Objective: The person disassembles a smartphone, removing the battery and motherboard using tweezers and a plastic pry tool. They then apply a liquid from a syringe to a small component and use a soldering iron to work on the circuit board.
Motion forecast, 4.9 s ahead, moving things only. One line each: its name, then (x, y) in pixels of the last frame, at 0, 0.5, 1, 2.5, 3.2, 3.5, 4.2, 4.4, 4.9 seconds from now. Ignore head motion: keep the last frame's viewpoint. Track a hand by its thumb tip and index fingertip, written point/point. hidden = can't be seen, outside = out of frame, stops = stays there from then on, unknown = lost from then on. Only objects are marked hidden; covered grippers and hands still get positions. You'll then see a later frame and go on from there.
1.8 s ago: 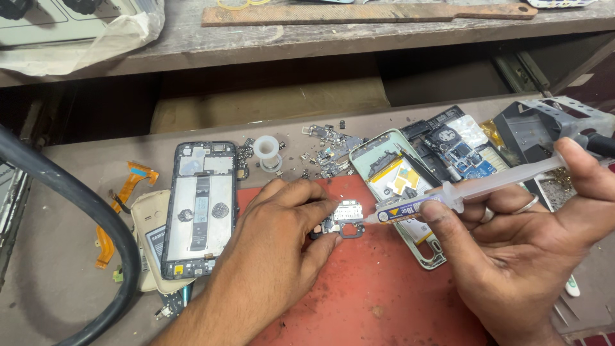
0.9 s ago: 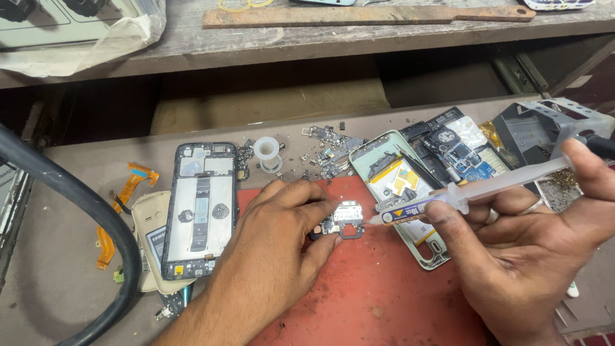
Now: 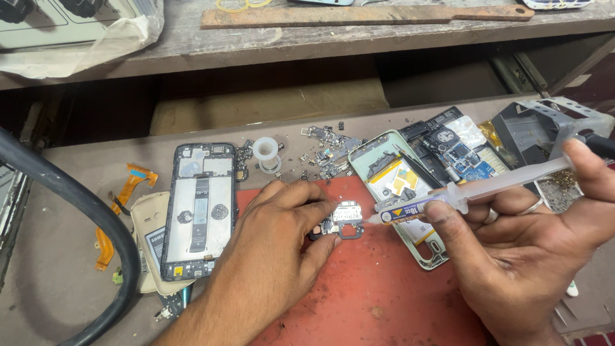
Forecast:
clear flux syringe with blue label: (463, 193) (528, 166) (464, 127) (417, 127) stops
blue-handled soldering iron: (602, 146) (602, 146) (602, 146) outside outside outside outside outside outside
left hand: (332, 243)/(332, 203) (332, 241)/(332, 203) (331, 245)/(332, 204) (578, 119)/(591, 97) (589, 127)/(601, 112) stops
right hand: (444, 205)/(557, 154) (527, 185)/(559, 155) (478, 157)/(561, 20) outside outside outside outside outside outside

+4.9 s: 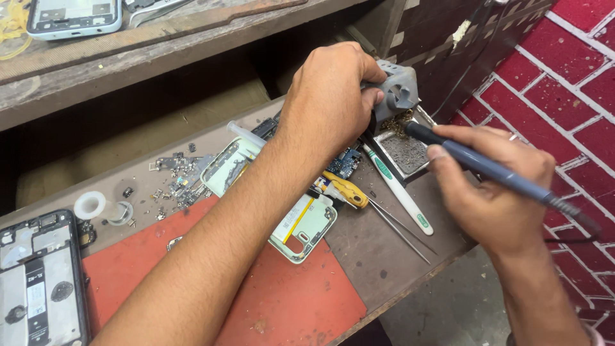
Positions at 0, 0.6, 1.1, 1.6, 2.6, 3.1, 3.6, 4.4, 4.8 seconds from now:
blue-handled soldering iron: (482, 165) (492, 160) (484, 168) (486, 160) (486, 166) (493, 166) (492, 162) (466, 172) (355, 200)
left hand: (378, 93)/(382, 75) (381, 91)/(383, 73) (383, 91)/(385, 73) (381, 93)/(384, 73) (383, 91)/(384, 72) (381, 92)/(385, 75) (382, 92)/(385, 75) (235, 132)/(253, 105) (138, 203)/(137, 168)
right hand: (440, 144)/(442, 121) (442, 149)/(442, 127) (441, 150)/(445, 128) (442, 139)/(446, 118) (442, 151)/(444, 128) (441, 150)/(443, 129) (443, 143)/(448, 119) (502, 177)/(461, 166) (332, 197)/(306, 180)

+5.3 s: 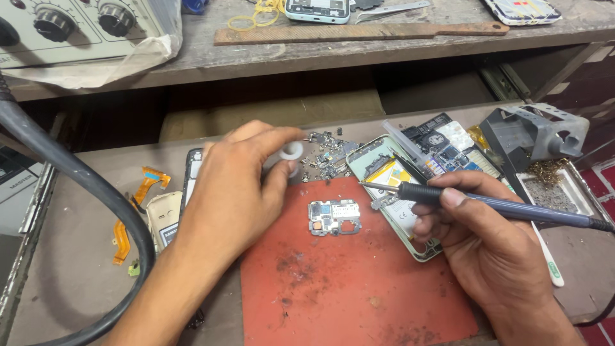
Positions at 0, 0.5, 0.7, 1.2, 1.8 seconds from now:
white plastic solder wire spool: (290, 157) (324, 169) (335, 170) stops
left hand: (288, 165)/(300, 139) (320, 191)/(339, 146) (329, 198)/(342, 140) (329, 198)/(339, 132) (325, 199)/(335, 123)

